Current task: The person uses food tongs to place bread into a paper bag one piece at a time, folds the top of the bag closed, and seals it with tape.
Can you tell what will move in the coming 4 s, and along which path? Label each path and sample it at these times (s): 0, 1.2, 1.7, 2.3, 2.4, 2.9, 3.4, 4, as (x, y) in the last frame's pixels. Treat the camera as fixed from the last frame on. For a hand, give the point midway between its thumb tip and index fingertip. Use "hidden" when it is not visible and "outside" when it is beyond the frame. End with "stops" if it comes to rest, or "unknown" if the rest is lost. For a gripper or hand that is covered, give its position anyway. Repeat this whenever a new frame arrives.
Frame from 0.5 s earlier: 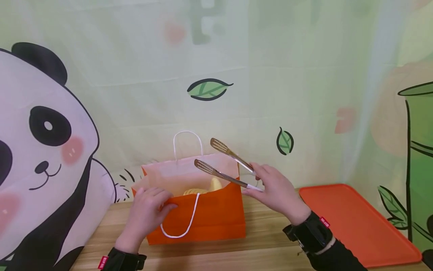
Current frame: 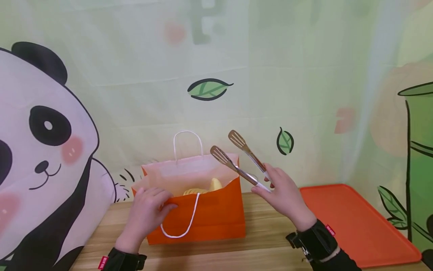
metal food tongs: (247, 166) (274, 189) (274, 204) (275, 212) (275, 212) (276, 213) (280, 218) (280, 218)
left hand: (177, 199) (177, 199) (177, 199) (177, 199) (177, 199) (177, 198) (177, 193) (166, 185)
right hand: (251, 174) (272, 197) (273, 208) (276, 214) (277, 216) (277, 219) (278, 207) (276, 205)

